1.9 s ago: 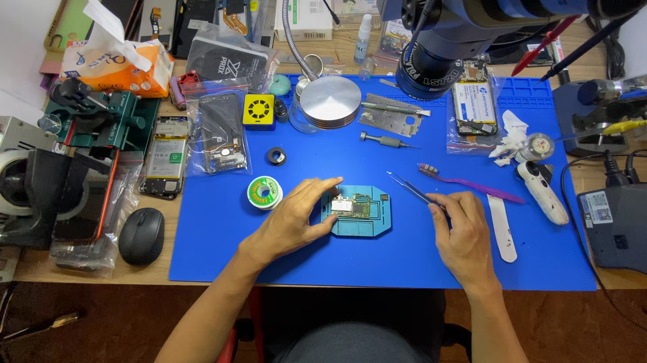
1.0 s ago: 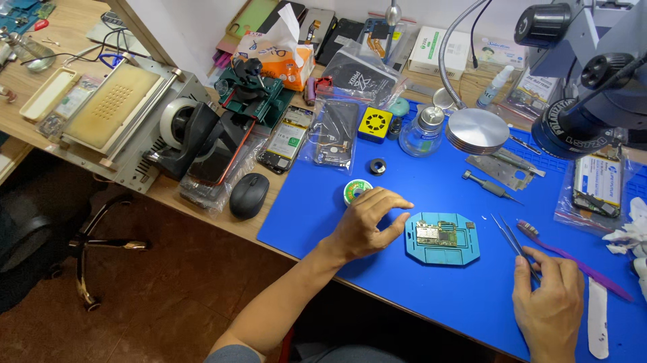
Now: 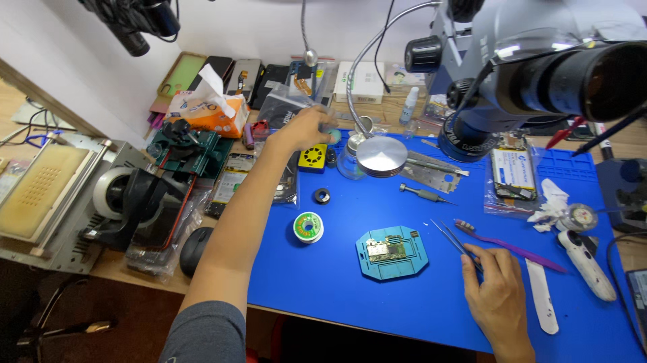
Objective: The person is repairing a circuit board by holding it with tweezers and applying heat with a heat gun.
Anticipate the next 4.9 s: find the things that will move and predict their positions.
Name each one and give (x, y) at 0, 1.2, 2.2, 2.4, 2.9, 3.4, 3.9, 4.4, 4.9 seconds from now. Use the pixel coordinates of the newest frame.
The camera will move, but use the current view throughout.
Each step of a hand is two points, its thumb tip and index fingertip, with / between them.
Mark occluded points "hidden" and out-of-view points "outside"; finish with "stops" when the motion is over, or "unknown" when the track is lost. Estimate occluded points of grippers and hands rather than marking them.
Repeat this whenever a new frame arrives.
metal tweezers: (455, 241) (471, 258) hidden hidden hidden (455, 242) (443, 212) (456, 210) (456, 210)
small teal wick spool: (332, 135) (352, 218) (373, 205) (371, 207) (375, 209) (369, 210) (374, 211) (361, 215) (366, 272)
left hand: (333, 140)/(336, 122) (355, 219)/(358, 212) (388, 212)/(392, 208) (385, 215)/(390, 209) (387, 215)/(389, 212) (386, 215)/(387, 209) (386, 216)/(388, 214) (377, 212)/(380, 210) (381, 267)/(384, 269)
right hand: (465, 260)/(467, 244) (422, 252)/(416, 239) (416, 203)/(407, 200) (404, 209)/(398, 203) (424, 205)/(422, 203) (471, 253)/(475, 250) (471, 217)/(466, 207) outside/(414, 354) outside/(433, 359)

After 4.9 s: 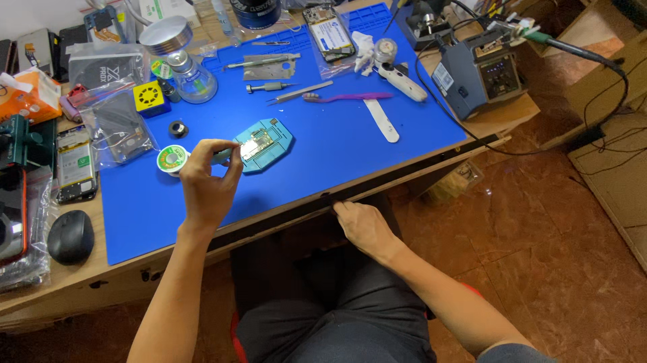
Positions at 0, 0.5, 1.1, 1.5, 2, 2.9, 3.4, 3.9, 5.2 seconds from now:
small teal wick spool: (222, 156) (241, 186) (252, 198) (240, 196) (217, 164) (217, 171) (217, 172) (218, 167) (232, 123)
gray desk drawer with white edge: (323, 207) (378, 246) (386, 258) (386, 258) (386, 258) (386, 258) (386, 258) (386, 258) hidden
paintbrush with orange-tipped handle: hidden (372, 215) (385, 242) (360, 237) (343, 238) (343, 238) (343, 238) (342, 244) hidden
left hand: (236, 147)/(237, 146) (258, 180)/(261, 179) (273, 197)/(274, 194) (258, 194)/(260, 191) (230, 161)/(232, 160) (235, 165)/(234, 164) (236, 165)/(235, 165) (233, 162)/(225, 153) (243, 132)/(226, 123)
right hand: (341, 216)/(338, 212) (361, 278)/(359, 275) (354, 273)/(369, 257) (369, 279)/(358, 267) (387, 301)/(381, 300) (382, 269)/(385, 276) (385, 299)/(392, 299) (347, 275)/(355, 248) (302, 175)/(297, 167)

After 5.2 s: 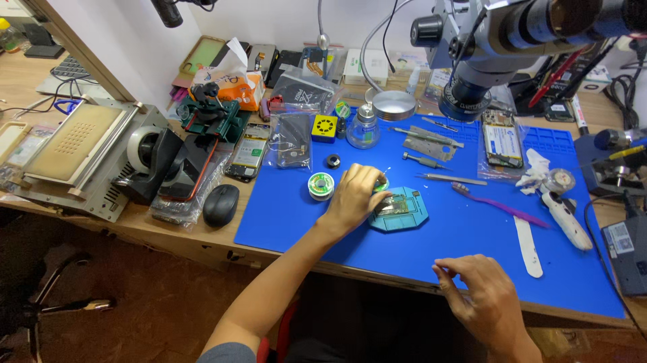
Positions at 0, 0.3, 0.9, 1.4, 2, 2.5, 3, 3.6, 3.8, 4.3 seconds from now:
small green-labelled wick spool: (343, 109) (343, 109) (343, 102) (368, 159) (397, 184) (388, 193) (390, 192) (370, 169) (376, 170) (383, 186)
left hand: (391, 198)/(381, 185) (346, 112)/(347, 112) (348, 99)/(343, 96) (370, 155)/(373, 145) (404, 179)/(409, 165) (402, 188)/(404, 180) (399, 191)/(405, 189) (380, 167)/(381, 159) (387, 166)/(388, 157) (398, 184)/(400, 178)
right hand: (437, 273)/(438, 264) (445, 239)/(444, 231) (439, 219)/(440, 211) (430, 192)/(426, 191) (414, 184)/(409, 179) (408, 193)/(407, 191) (411, 194)/(412, 197) (414, 260)/(413, 260) (428, 274)/(427, 270) (455, 149)/(455, 150)

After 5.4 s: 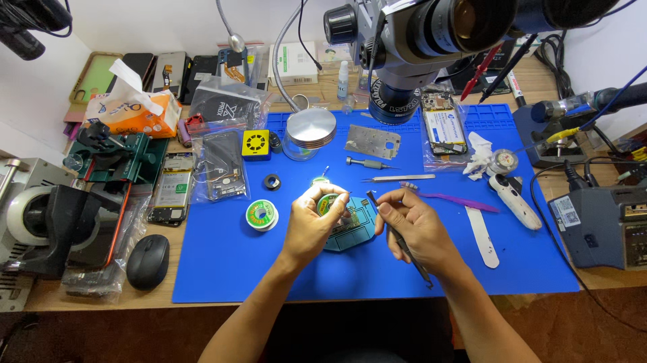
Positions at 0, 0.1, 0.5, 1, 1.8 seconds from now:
small green-labelled wick spool: (329, 206) (329, 207) (335, 209) (337, 210) (321, 193)
slim metal craft knife: (399, 240) (394, 242) (392, 252) (388, 253) hidden
left hand: (346, 198)/(347, 195) (347, 198)/(347, 195) (351, 200)/(354, 197) (350, 200)/(352, 195) (335, 185)/(337, 182)
right hand: (383, 206)/(380, 204) (374, 211)/(372, 210) (363, 212)/(357, 198) (364, 208)/(357, 196) (384, 168)/(390, 164)

